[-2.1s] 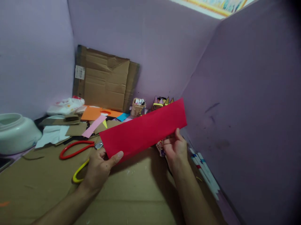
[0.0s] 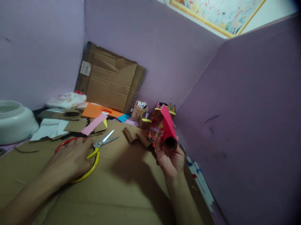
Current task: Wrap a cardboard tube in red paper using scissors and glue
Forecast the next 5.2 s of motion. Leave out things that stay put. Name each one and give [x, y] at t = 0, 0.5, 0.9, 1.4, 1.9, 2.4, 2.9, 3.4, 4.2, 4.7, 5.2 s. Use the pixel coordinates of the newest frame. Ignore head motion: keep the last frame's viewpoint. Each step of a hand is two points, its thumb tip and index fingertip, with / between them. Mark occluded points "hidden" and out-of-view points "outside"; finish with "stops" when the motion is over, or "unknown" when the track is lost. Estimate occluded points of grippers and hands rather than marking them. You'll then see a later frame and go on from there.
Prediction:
red paper on cardboard tube: [168, 128] [180, 117] [188, 119] [193, 113] [182, 111] [180, 111] [180, 109] [180, 111] [176, 110] [170, 113] [167, 113]
scissors with red and yellow handles: [90, 153] [94, 153] [104, 156] [116, 160] [119, 159] stops
left hand: [88, 152]/[92, 148] [95, 153]/[98, 142] unknown
right hand: [175, 134]/[168, 129] [174, 136]/[173, 134] [181, 133]/[177, 132] [176, 136]/[173, 129] [163, 139]/[163, 130] [160, 140]/[160, 131] [159, 140]/[158, 133] [159, 140]/[158, 134] [153, 142]/[154, 133] [150, 143]/[151, 133] [147, 145]/[149, 135]

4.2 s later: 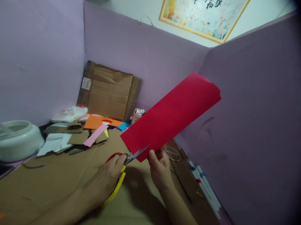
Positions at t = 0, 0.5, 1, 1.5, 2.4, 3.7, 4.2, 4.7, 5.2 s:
red paper on cardboard tube: [170, 116] [164, 120] [162, 120] [162, 128] [162, 127] [160, 127] [160, 127] [156, 125] [153, 127]
left hand: [117, 170]/[129, 160] [119, 170]/[129, 165] [118, 171]/[126, 169] [118, 172]/[128, 160] [119, 169]/[131, 159] [119, 170]/[130, 159] [119, 173]/[130, 162] stops
right hand: [151, 149]/[152, 139] [148, 150]/[149, 140] [146, 152]/[147, 142] [154, 147]/[152, 141] [148, 150]/[148, 141] [146, 150]/[145, 148] [144, 151]/[144, 146] [140, 153]/[139, 150] [141, 153]/[140, 146]

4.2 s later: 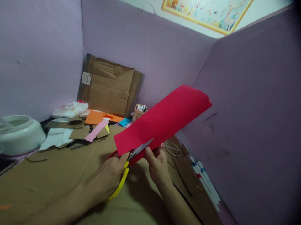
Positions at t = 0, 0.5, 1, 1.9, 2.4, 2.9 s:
red paper on cardboard tube: [162, 122] [158, 120] [155, 122] [150, 123] [147, 124] [158, 125]
right hand: [146, 146]/[145, 141] [141, 148]/[140, 145] [142, 149]/[142, 142] [138, 151]/[138, 147] [137, 151]/[138, 147] [157, 140]/[155, 139]

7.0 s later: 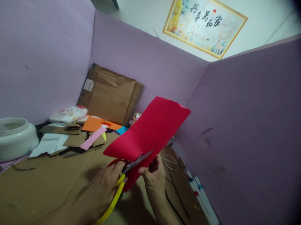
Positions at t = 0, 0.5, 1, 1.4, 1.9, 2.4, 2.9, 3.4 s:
red paper on cardboard tube: [148, 136] [157, 130] [154, 131] [156, 132] [154, 134] [155, 133] [152, 131] [152, 130]
left hand: [120, 180]/[128, 171] [125, 178]/[132, 170] [122, 177]/[130, 166] [123, 175]/[130, 163] [122, 175]/[128, 165] [122, 173]/[126, 162] [119, 172]/[126, 164] [119, 172]/[126, 164]
right hand: [138, 164]/[147, 152] [136, 166]/[148, 155] [135, 166]/[145, 161] [135, 165]/[145, 161] [137, 163]/[140, 159] stops

